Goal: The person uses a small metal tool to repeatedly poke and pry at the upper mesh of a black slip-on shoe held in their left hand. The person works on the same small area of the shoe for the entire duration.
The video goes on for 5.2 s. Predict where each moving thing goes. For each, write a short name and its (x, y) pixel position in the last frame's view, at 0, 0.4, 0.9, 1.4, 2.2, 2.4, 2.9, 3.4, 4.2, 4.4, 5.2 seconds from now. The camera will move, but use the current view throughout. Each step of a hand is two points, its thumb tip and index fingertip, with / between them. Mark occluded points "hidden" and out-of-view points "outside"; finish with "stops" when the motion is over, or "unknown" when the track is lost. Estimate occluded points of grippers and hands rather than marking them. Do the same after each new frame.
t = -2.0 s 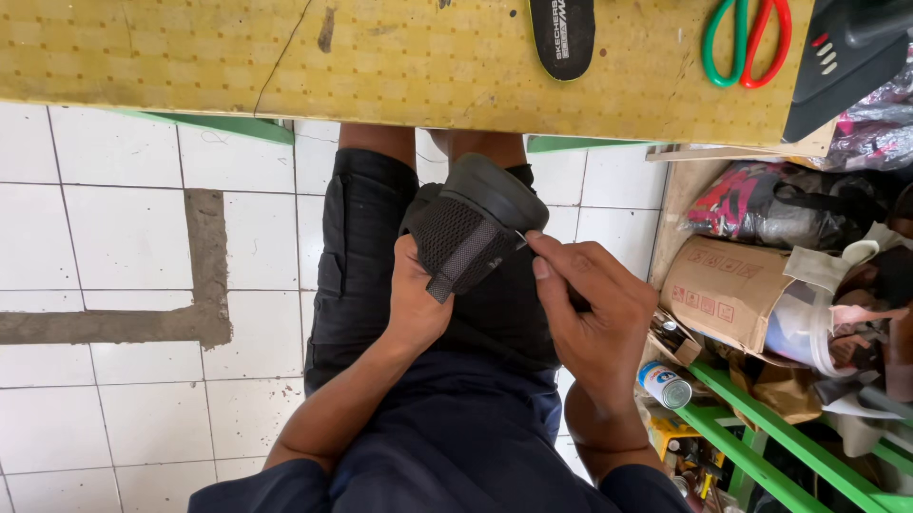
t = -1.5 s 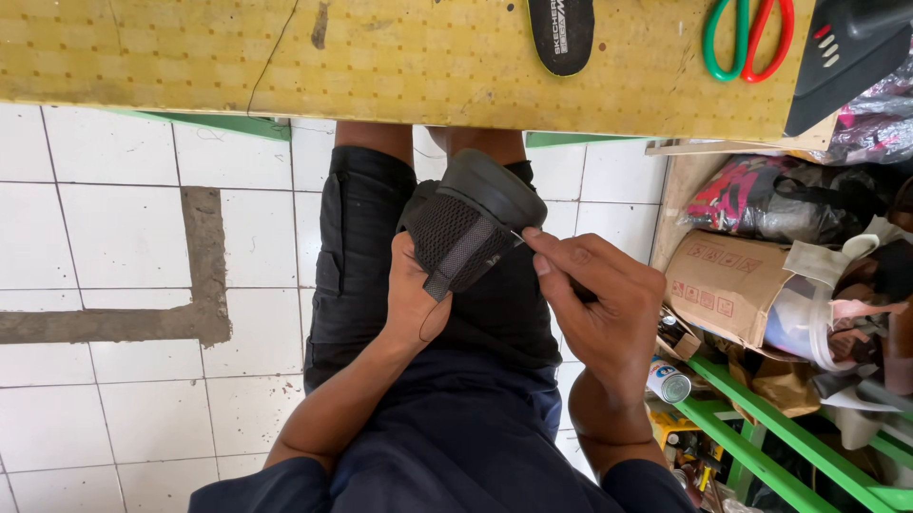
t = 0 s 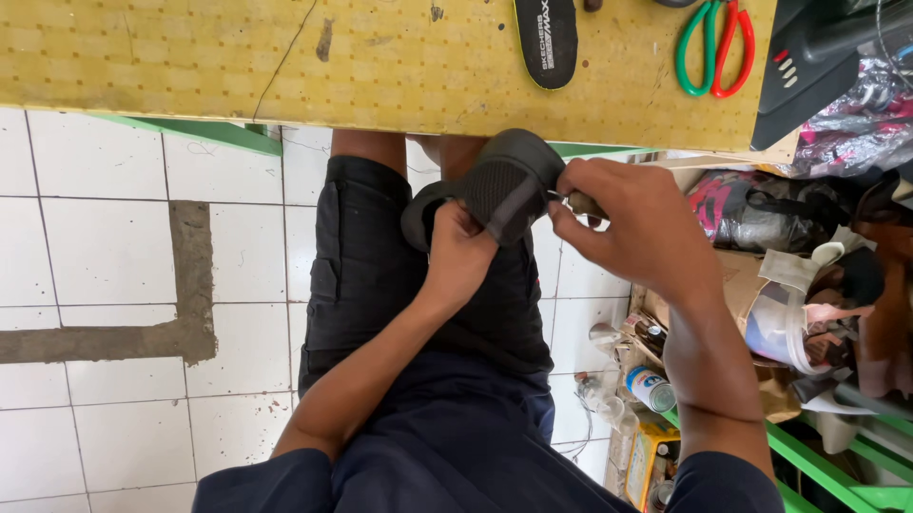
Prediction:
black mesh slip-on shoe: (488, 191) (490, 183) (486, 202) (495, 217) (497, 186) (495, 188) (503, 198) (501, 196) (490, 224) (481, 218) (491, 162)
small metal awl with a brown handle: (579, 204) (565, 186) hidden hidden hidden (566, 253) (590, 267) (591, 259) (592, 247) (592, 244) hidden
left hand: (517, 211)/(517, 230) (471, 201)/(478, 202) (518, 226)/(509, 239) (536, 236)/(519, 266) (513, 211)/(521, 223) (519, 210)/(518, 221) (510, 224)/(513, 200) (490, 229)/(500, 190) (546, 287)/(531, 276) (539, 284)/(534, 247) (480, 202)/(492, 173)
right hand: (554, 215)/(565, 207) (571, 199)/(582, 195) (560, 222)/(583, 225) (584, 250)/(571, 241) (628, 201)/(609, 205) (585, 226)/(572, 234) (591, 229)/(577, 246) (590, 224)/(600, 205) (578, 215)/(715, 150) (567, 210)/(648, 155) (588, 351)/(599, 348)

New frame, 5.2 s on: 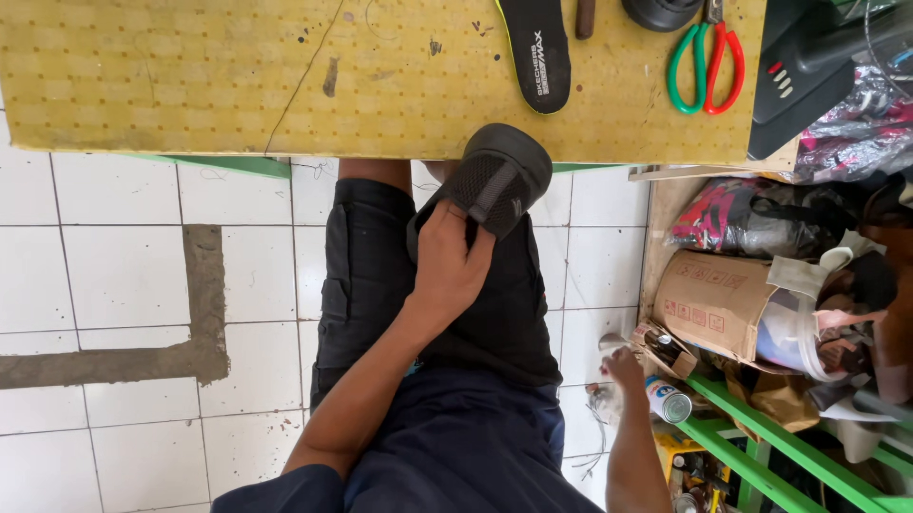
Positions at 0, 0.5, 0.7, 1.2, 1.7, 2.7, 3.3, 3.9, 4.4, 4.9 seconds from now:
black mesh slip-on shoe: (489, 185) (494, 187) (487, 180) (476, 179) (476, 181) (461, 185) (458, 185) stops
small metal awl with a brown handle: hidden hidden hidden hidden hidden hidden (539, 217) (538, 212) (536, 180) (515, 183)
left hand: (480, 223)/(490, 195) (457, 214)/(438, 242) (452, 208)/(432, 233) (484, 194)/(490, 206) (478, 201)/(487, 196) (454, 193)/(456, 204) (460, 195)/(459, 205) (467, 200)/(464, 209) (469, 205)/(461, 180) (478, 203)/(483, 187)
right hand: (595, 363)/(606, 361) (573, 299)/(581, 260) (538, 246)/(534, 210) (506, 224)/(536, 187) (490, 225)/(552, 247) (608, 187)/(587, 165) (521, 205)/(501, 190) (525, 195)/(498, 184) (516, 183)/(523, 195) (506, 193)/(529, 193)

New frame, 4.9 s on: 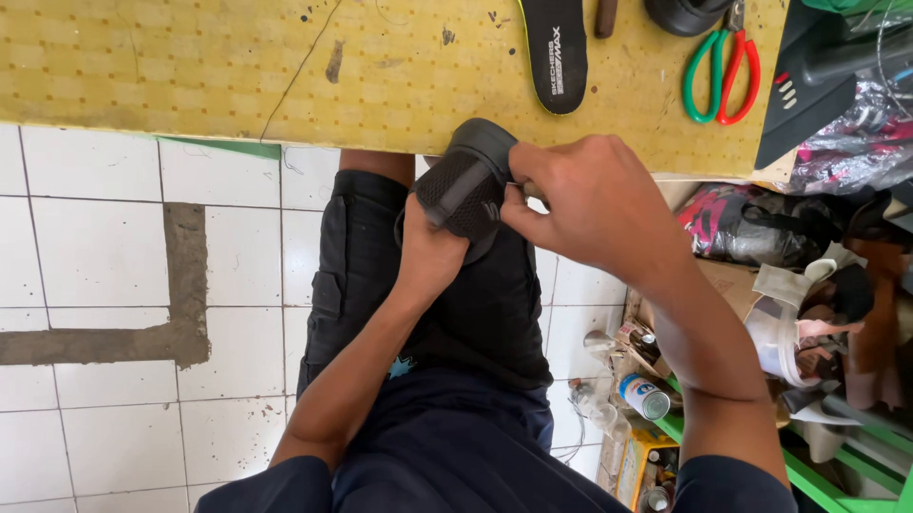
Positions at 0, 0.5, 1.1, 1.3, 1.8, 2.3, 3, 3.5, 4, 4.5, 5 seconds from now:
black mesh slip-on shoe: (465, 182) (485, 184) (478, 188) (477, 189) (483, 184) (482, 185) (494, 183) (494, 183) (498, 186) (490, 190) (488, 184)
small metal awl with a brown handle: (531, 190) hidden hidden hidden hidden (545, 255) (609, 236) hidden hidden hidden hidden
left hand: (489, 206)/(494, 190) (434, 235)/(438, 237) (493, 214)/(479, 238) (495, 213)/(507, 202) (487, 199)/(499, 229) (501, 186)/(499, 234) (448, 201)/(456, 205) (490, 195)/(504, 185) (491, 193)/(513, 176) (469, 201)/(497, 190) (444, 188)/(464, 180)
right hand: (520, 199)/(545, 201) (548, 195)/(561, 194) (539, 201)/(550, 200) (553, 200)/(551, 200) (535, 193)/(560, 199) (559, 215)/(542, 230) (582, 203)/(579, 193) (562, 204)/(543, 213) (570, 358)/(586, 372) (563, 322)/(562, 297) (511, 292)/(510, 324)

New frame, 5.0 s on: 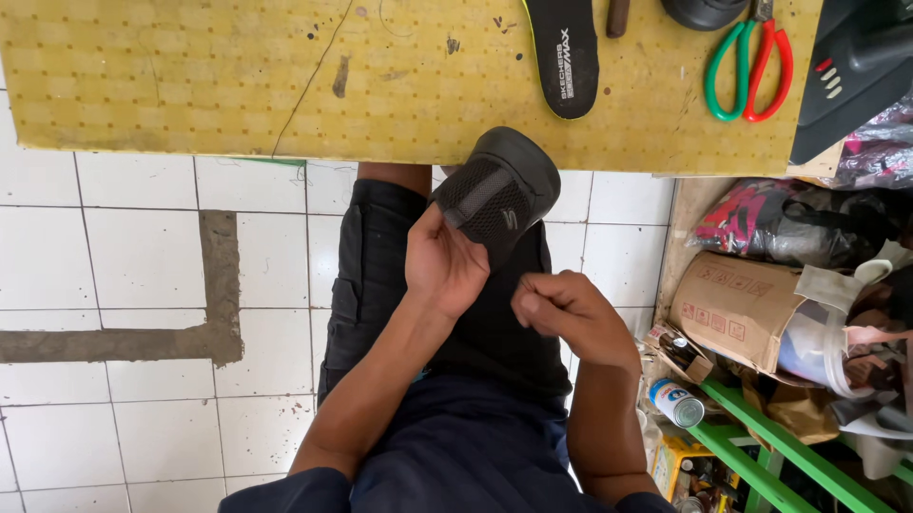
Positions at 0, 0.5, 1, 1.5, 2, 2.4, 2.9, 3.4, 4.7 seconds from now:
black mesh slip-on shoe: (496, 192) (493, 194) (492, 194) (497, 198) (497, 197) (494, 197) (495, 197) (494, 194) (474, 196)
small metal awl with a brown handle: hidden hidden hidden (582, 245) (577, 248) (573, 250) (577, 246) (587, 213) (517, 184)
left hand: (452, 198)/(471, 189) (486, 207)/(499, 186) (490, 202)/(507, 188) (509, 204)/(508, 230) (495, 203)/(504, 229) (496, 203)/(499, 228) (494, 204)/(494, 226) (510, 205)/(521, 213) (476, 223)/(476, 248)
right hand: (521, 303)/(521, 335) (503, 239)/(543, 253) (506, 235)/(563, 271) (608, 227)/(611, 199) (561, 287)/(530, 244) (553, 232)/(544, 215) (562, 228)/(546, 213) (557, 210)/(553, 212) (535, 190)/(536, 202)

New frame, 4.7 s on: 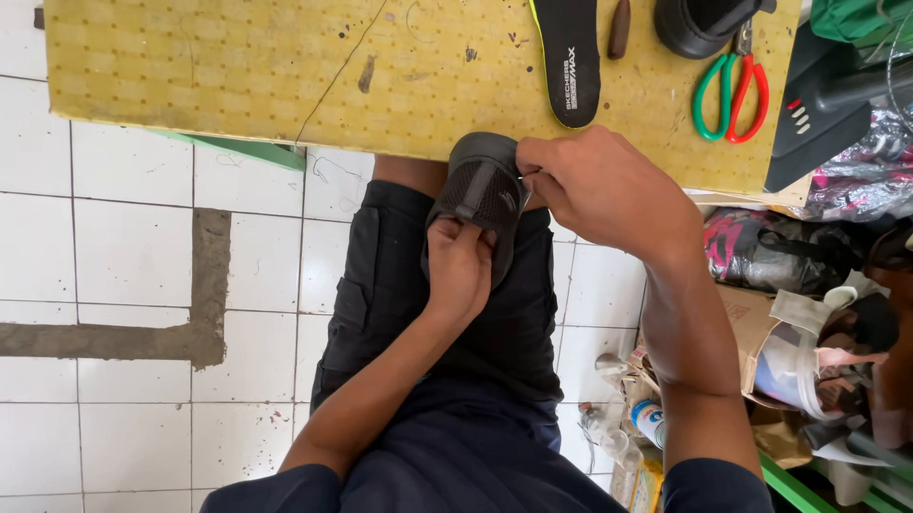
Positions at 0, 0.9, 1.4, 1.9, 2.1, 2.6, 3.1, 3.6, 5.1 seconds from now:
black mesh slip-on shoe: (479, 195) (481, 198) (477, 197) (485, 200) (482, 199) (483, 202) (490, 203) (480, 211) (493, 209)
small metal awl with a brown handle: (525, 178) (533, 221) (538, 246) (594, 219) (573, 208) hidden hidden hidden hidden
left hand: (479, 222)/(479, 244) (482, 216)/(496, 221) (486, 216)/(503, 228) (479, 212)/(484, 250) (489, 194)/(506, 216) (474, 218)/(492, 242) (448, 209)/(456, 210) (425, 205)/(426, 231) (493, 215)/(498, 215)
right hand: (541, 184)/(542, 195) (536, 186)/(531, 193) (552, 205)/(537, 219) (548, 209)/(544, 206) (528, 178)/(527, 158) (573, 237)/(558, 262) (569, 394)/(575, 357) (542, 240)/(533, 272) (499, 239)/(547, 263)

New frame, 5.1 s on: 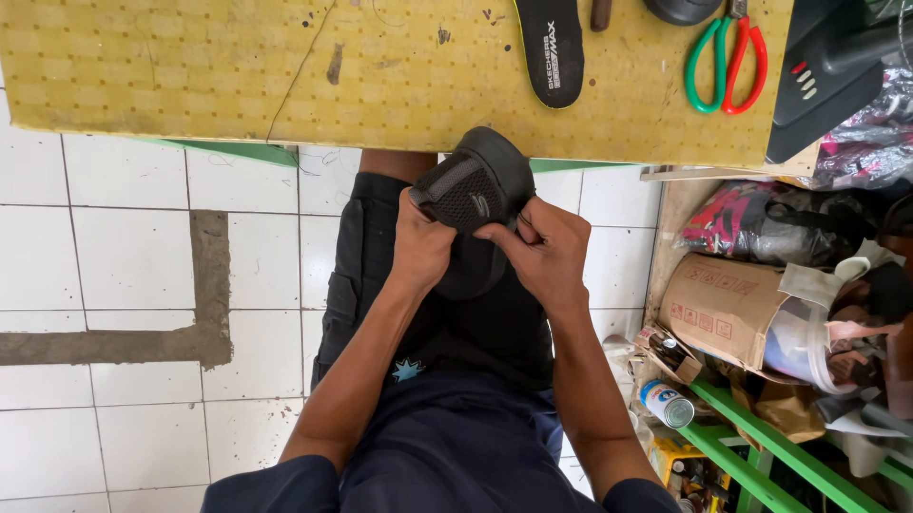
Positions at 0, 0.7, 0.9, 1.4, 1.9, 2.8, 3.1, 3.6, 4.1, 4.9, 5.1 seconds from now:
small metal awl with a brown handle: hidden (542, 248) (542, 237) (546, 231) (551, 205) hidden hidden hidden (547, 259) (555, 238) hidden
left hand: (475, 207)/(480, 205) (462, 210)/(476, 227) (469, 205)/(479, 222) (468, 208)/(475, 228) (478, 215)/(494, 229) (473, 208)/(478, 207) (474, 214)/(487, 242) (474, 208)/(487, 222) (446, 205)/(459, 246) (461, 228)/(455, 252) (454, 207)/(468, 198)
right hand: (482, 231)/(532, 254) (519, 235)/(514, 214) (520, 223)/(516, 205) (523, 221)/(515, 207) (523, 203)/(524, 208) (529, 200)/(524, 216) (534, 201)/(528, 214) (541, 196)/(543, 199) (563, 214)/(545, 225) (535, 203)/(531, 193) (553, 187)/(541, 184)

